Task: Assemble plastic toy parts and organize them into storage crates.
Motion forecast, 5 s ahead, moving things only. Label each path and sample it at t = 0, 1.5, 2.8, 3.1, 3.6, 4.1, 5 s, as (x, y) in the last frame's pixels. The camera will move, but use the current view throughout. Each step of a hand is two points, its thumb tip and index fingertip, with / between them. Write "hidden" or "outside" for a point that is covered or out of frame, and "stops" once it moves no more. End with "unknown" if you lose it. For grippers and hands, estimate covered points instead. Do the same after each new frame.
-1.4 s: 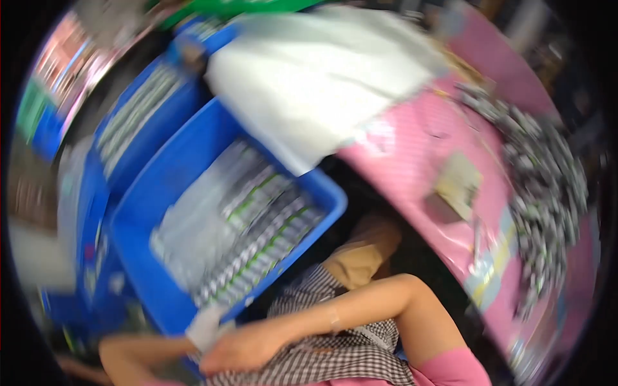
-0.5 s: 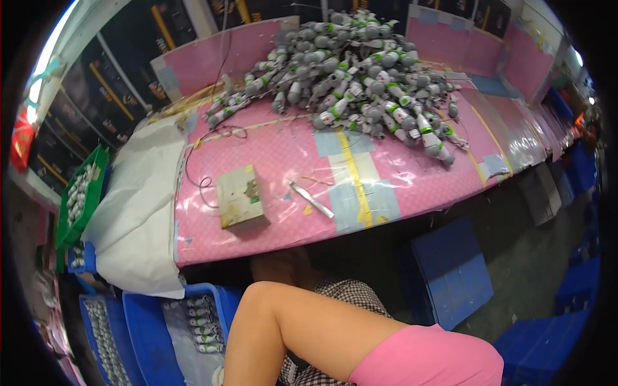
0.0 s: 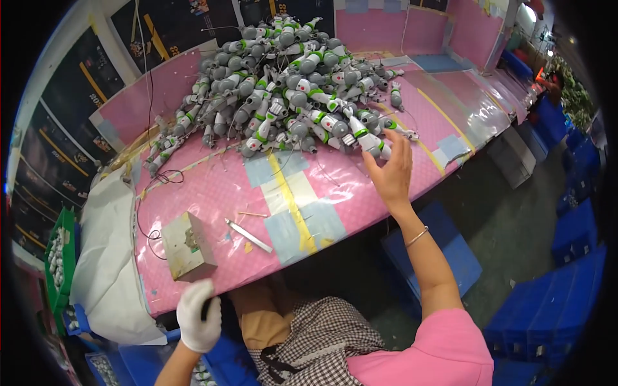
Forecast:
white, green and grey toy limb: (367, 140) (179, 289) (225, 311) (218, 285) (199, 276) (186, 310) (226, 382)
left hand: (215, 301)/(211, 287) (157, 289)/(167, 268) (213, 296)/(229, 292) (217, 282)/(218, 280) (183, 263)/(195, 255) (176, 298)/(183, 293) outside
right hand: (367, 153)/(377, 135) (219, 313)/(201, 295) (202, 236)/(199, 237) (211, 229)/(214, 233) (206, 230)/(214, 237) (207, 215)/(211, 220) (270, 161)/(268, 158)

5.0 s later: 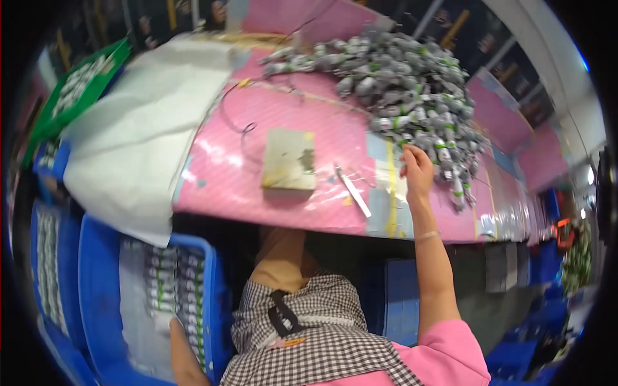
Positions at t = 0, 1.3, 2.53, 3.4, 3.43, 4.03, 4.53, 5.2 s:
white, green and grey toy limb: (396, 123) (263, 177) (277, 147) (281, 153) (281, 150) (282, 149) (271, 150) (273, 226)
thin wooden stick: (358, 178) (358, 178) (317, 171) (308, 157) (308, 155) (308, 152) (339, 161) hidden
left hand: (154, 311)/(157, 318) (252, 162)/(261, 151) (294, 120)/(293, 125) (294, 123)/(295, 127) (294, 123)/(295, 127) (296, 122)/(295, 125) (274, 129)/(278, 127) (270, 190)/(321, 194)
right hand: (402, 152)/(399, 147) (338, 213)/(307, 191) (333, 169)/(331, 166) (325, 155)/(322, 150) (325, 156)/(323, 151) (326, 156)/(324, 152) (353, 166)/(350, 161) (349, 154)/(334, 153)

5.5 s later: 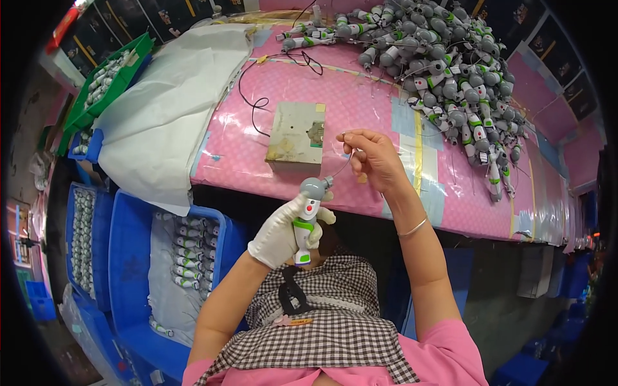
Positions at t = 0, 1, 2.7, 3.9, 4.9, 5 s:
white, green and grey toy limb: (305, 221) (296, 174) (194, 286) (187, 292) stops
white, green and grey toy limb: hidden hidden hidden (245, 169) (267, 205) (284, 213)
left hand: (293, 189)/(327, 195) (299, 151)/(311, 152) (189, 276)/(191, 283) (214, 157)/(242, 135) (233, 172)/(283, 171) (252, 176)/(301, 182)
right hand: (349, 134)/(340, 136) (329, 136)/(335, 144) (428, 12)/(424, 2) (278, 222)/(272, 192) (322, 152)/(308, 155) (333, 135)/(318, 135)

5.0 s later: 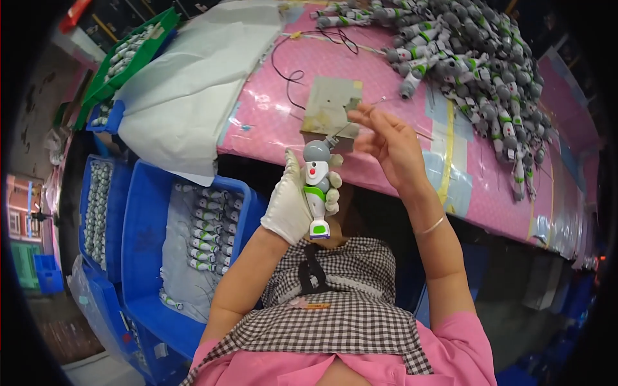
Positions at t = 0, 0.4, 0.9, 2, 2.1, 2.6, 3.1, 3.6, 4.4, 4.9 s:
white, green and grey toy limb: (317, 190) (342, 203) (331, 151) (327, 150) (326, 151) (295, 171) (195, 286) (199, 278) (192, 284) (192, 284)
white, green and grey toy limb: (414, 78) (414, 78) (414, 78) (414, 78) (414, 78) (414, 78) (436, 50) (358, 90) (267, 155) (288, 154)
left hand: (286, 149)/(337, 159) (318, 167)/(358, 183) (340, 138)/(339, 138) (333, 130)/(339, 133) (334, 131)/(339, 133) (307, 164)/(308, 158) (191, 276)/(193, 279) (198, 267)/(203, 273) (236, 141)/(247, 128) (260, 147)/(277, 126)
right hand: (372, 115)/(357, 114) (387, 123)/(379, 121) (369, 119)/(367, 121) (366, 119)/(372, 125) (366, 117)/(373, 123) (393, 103)/(390, 102) (435, 58)/(436, 46) (358, 105)/(357, 75) (330, 165)/(313, 161) (334, 190)/(322, 166)

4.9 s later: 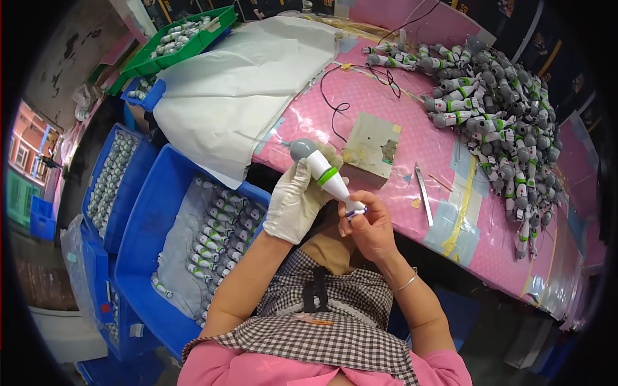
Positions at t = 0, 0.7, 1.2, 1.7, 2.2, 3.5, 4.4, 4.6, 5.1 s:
white, green and grey toy limb: (326, 176) (326, 202) (361, 227) (367, 234) (368, 234) (193, 234) hidden hidden hidden
white, green and grey toy limb: hidden hidden hidden hidden hidden hidden hidden (455, 101) (344, 186)
left hand: (301, 163)/(318, 148) (296, 170)/(335, 168) (334, 190)/(370, 206) (355, 200)/(380, 219) (357, 201)/(381, 219) (206, 227)/(207, 231) (198, 258)/(201, 262) (213, 227)/(210, 227) (330, 151)/(337, 143)
right hand: (358, 217)/(352, 193) (372, 187)/(363, 192) (410, 156)/(400, 150) (405, 158)/(399, 158) (399, 161)/(398, 167) (444, 155)/(441, 143) (461, 125)/(459, 116) (468, 110)/(470, 97) (358, 156)/(329, 172)

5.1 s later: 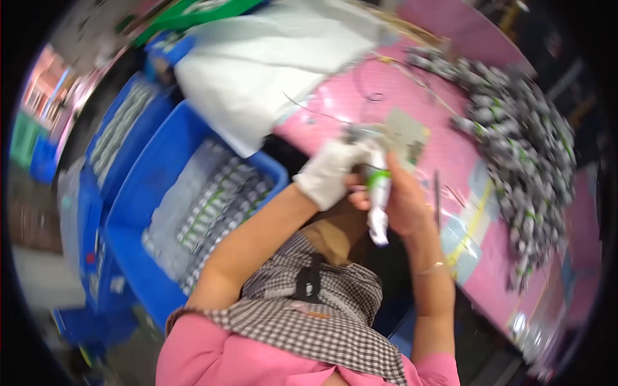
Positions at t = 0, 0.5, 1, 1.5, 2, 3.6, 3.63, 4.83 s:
white, green and grey toy limb: (377, 181) (373, 158) (343, 177) (369, 221) (385, 233) (386, 183) (386, 183) (185, 244)
left hand: (373, 143)/(380, 137) (347, 129)/(359, 117) (322, 133)/(365, 144) (360, 171)/(391, 195) (386, 190)/(408, 213) (401, 163)/(406, 166) (401, 163)/(407, 166) (181, 235)/(182, 238)
right hand: (398, 155)/(364, 163) (409, 206)/(395, 176) (388, 197)/(380, 189) (442, 168)/(435, 159) (447, 178)/(440, 173) (431, 163)/(433, 177) (431, 163)/(433, 177) (485, 172)/(483, 162)

